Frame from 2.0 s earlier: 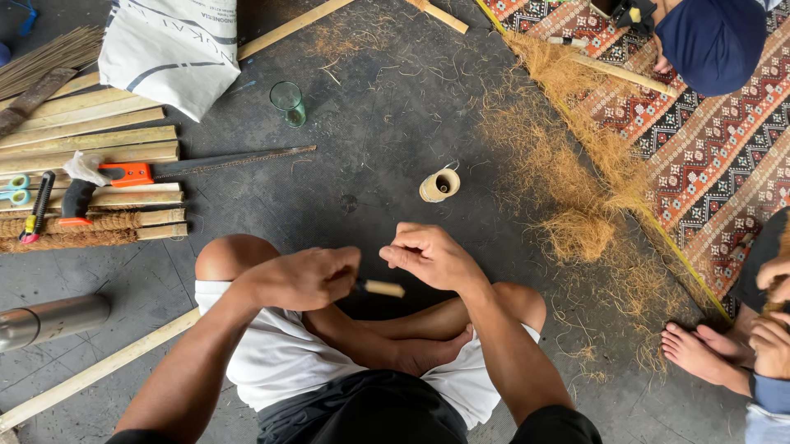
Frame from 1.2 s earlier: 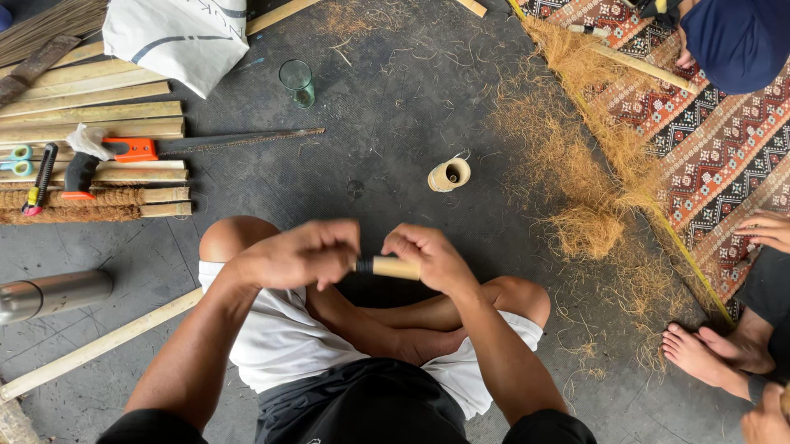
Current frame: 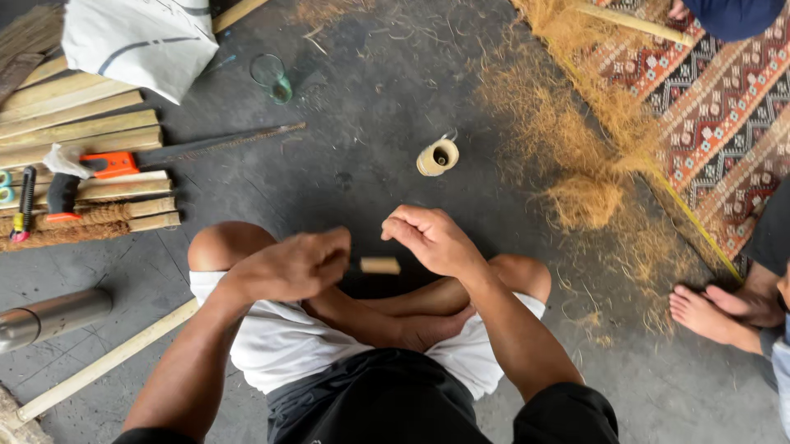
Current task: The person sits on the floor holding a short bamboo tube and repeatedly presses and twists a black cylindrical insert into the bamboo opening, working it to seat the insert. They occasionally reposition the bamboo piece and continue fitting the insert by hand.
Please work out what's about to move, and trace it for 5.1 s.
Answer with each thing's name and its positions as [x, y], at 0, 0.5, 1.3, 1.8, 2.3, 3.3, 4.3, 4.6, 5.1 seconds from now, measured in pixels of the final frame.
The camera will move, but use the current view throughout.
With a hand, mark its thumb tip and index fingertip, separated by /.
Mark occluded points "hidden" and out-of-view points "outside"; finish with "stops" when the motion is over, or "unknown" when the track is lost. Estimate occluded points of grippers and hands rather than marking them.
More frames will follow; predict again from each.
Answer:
short bamboo stick with black band: [373, 265] [358, 207] [370, 225] [371, 270] [373, 231] [364, 235] [365, 253] [374, 280] [363, 226]
left hand: [340, 259]/[335, 256] [335, 238]/[331, 239] [337, 244]/[335, 248] [340, 264]/[334, 265] [336, 253]/[331, 254] [329, 250]/[325, 249] [341, 255]/[335, 256] [344, 267]/[339, 268] [335, 250]/[330, 250]
right hand: [379, 238]/[377, 246] [371, 262]/[368, 268] [365, 270]/[365, 273] [373, 251]/[371, 255] [367, 273]/[365, 274] [362, 267]/[360, 270] [373, 244]/[371, 252] [370, 246]/[371, 254] [366, 265]/[366, 273]

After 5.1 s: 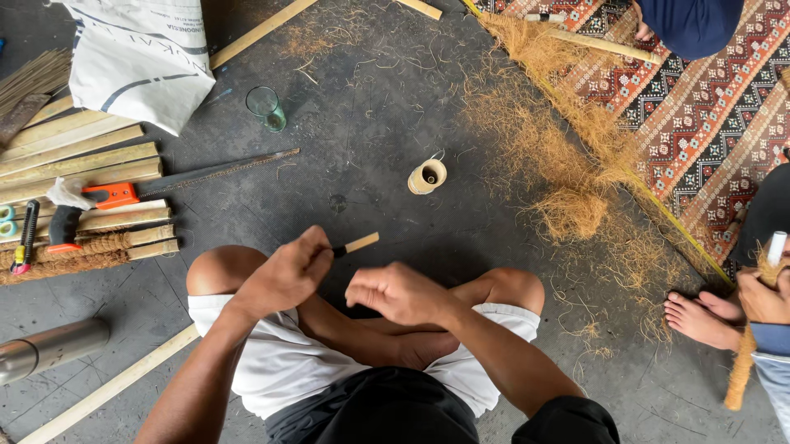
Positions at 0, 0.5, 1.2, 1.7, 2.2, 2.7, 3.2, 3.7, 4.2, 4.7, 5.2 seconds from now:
short bamboo stick with black band: [355, 245] [365, 289] [368, 291] [362, 282] [365, 256] [370, 301] [350, 273] [363, 256] [363, 289] [364, 251] [369, 293]
left hand: [329, 269]/[324, 270] [332, 280]/[330, 285] [336, 284]/[333, 287] [333, 283]/[327, 285] [335, 273]/[331, 277] [340, 289]/[331, 294] [334, 277]/[327, 279] [338, 267]/[330, 277] [341, 284]/[330, 287] [339, 264]/[329, 271] [346, 280]/[337, 284]
right hand: [359, 283]/[359, 291] [357, 278]/[355, 286] [357, 279]/[358, 290] [364, 270]/[363, 279] [360, 289]/[361, 294] [360, 273]/[362, 285] [360, 272]/[359, 284] [357, 283]/[359, 295] [362, 266]/[363, 280] [356, 283]/[357, 292] [361, 267]/[360, 279]

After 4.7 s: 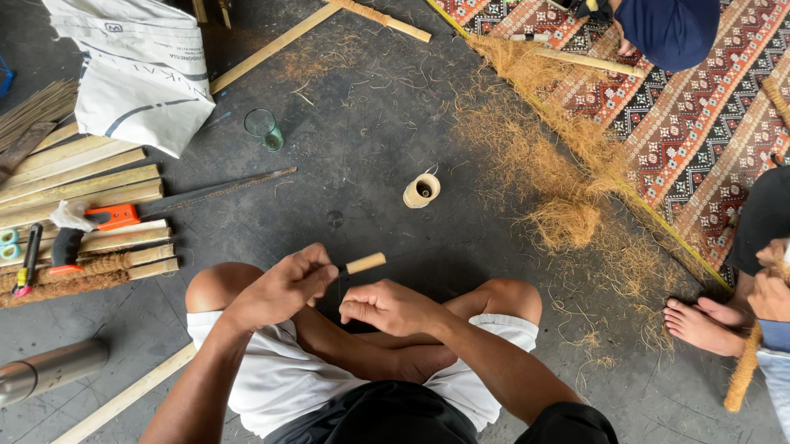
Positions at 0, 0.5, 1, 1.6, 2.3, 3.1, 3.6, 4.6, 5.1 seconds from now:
short bamboo stick with black band: [359, 265] [365, 307] [355, 267] [362, 308] [344, 244] [349, 268] [346, 248] [351, 281] [365, 270]
left hand: [335, 279]/[325, 286] [342, 295]/[333, 299] [335, 281]/[325, 286] [332, 297]/[325, 304] [324, 267]/[318, 274] [332, 280]/[322, 283] [330, 271]/[321, 278] [335, 289]/[327, 292] [339, 283]/[331, 290]
right hand: [352, 297]/[353, 306] [357, 281]/[357, 294] [354, 293]/[355, 303] [358, 286]/[356, 295] [348, 303]/[351, 313] [363, 284]/[363, 297] [357, 295]/[355, 305] [360, 283]/[361, 293] [354, 290]/[355, 299]

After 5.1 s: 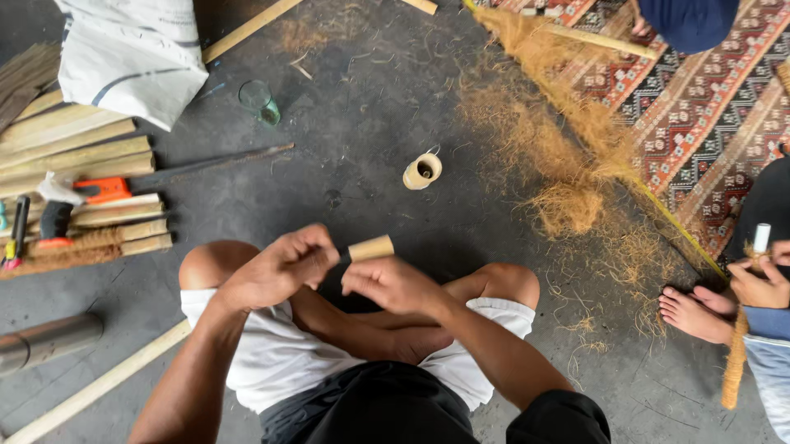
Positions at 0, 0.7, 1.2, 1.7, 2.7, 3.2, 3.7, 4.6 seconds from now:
short bamboo stick with black band: [363, 250] [363, 251] [363, 285] [349, 242] [355, 281] [352, 251] [352, 283] [357, 253]
left hand: [336, 263]/[329, 269] [332, 256]/[324, 262] [335, 277]/[326, 281] [328, 264]/[319, 269] [329, 278]/[320, 284] [326, 263]/[315, 270] [328, 276]/[322, 280] [332, 264]/[324, 275]

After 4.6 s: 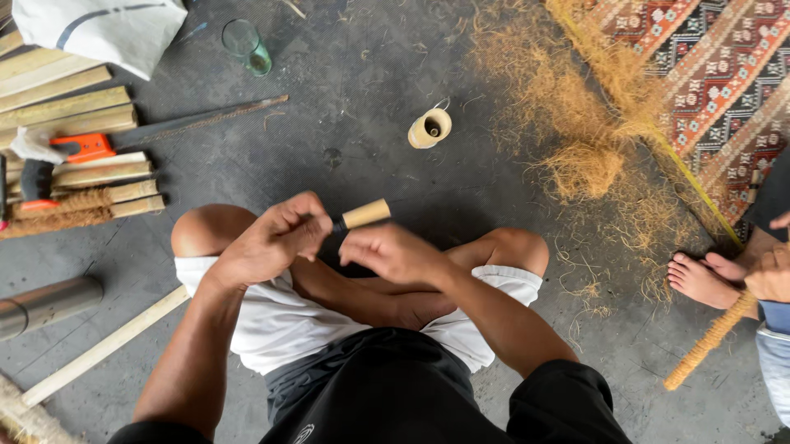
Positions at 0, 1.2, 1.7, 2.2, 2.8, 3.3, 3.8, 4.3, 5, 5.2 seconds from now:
short bamboo stick with black band: [359, 217] [364, 261] [357, 227] [349, 191] [305, 140] [221, 87] [343, 215] [372, 263] [368, 254] [334, 160]
left hand: [333, 229]/[325, 240] [334, 248]/[325, 252] [333, 226]/[324, 232] [326, 216]/[320, 221] [292, 167]/[305, 165] [212, 124]/[246, 120] [331, 212]/[315, 214] [330, 236]/[327, 247] [344, 235]/[331, 241] [321, 173]/[315, 191]
right hand: [348, 245]/[348, 251] [360, 219]/[359, 236] [353, 231]/[354, 241] [352, 242]/[351, 249] [371, 224]/[367, 238] [429, 182]/[419, 192] [432, 136]/[426, 138] [410, 168]/[407, 171] [395, 180]/[391, 188] [364, 238]/[360, 241]

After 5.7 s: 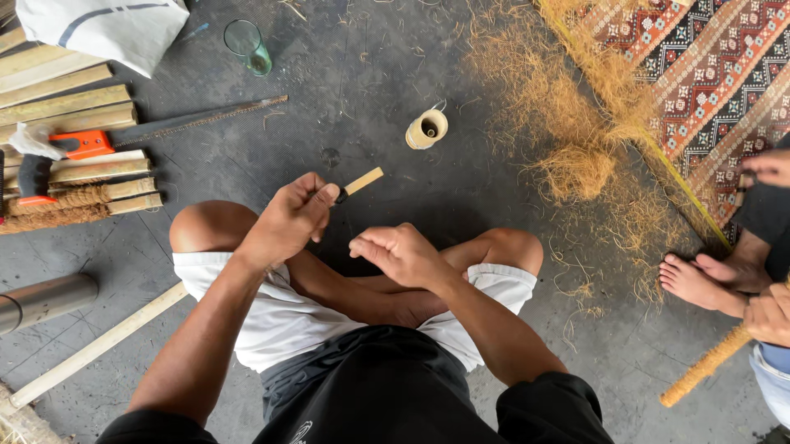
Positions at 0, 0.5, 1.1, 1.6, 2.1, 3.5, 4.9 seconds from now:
short bamboo stick with black band: [358, 185] [377, 252] [356, 185] [373, 254] [353, 216] [349, 226] [365, 248]
left hand: [341, 199]/[330, 216] [352, 230]/[340, 243] [338, 202]/[328, 220] [351, 231]/[337, 246] [339, 217]/[325, 228] [336, 222]/[323, 234] [342, 234]/[329, 246]

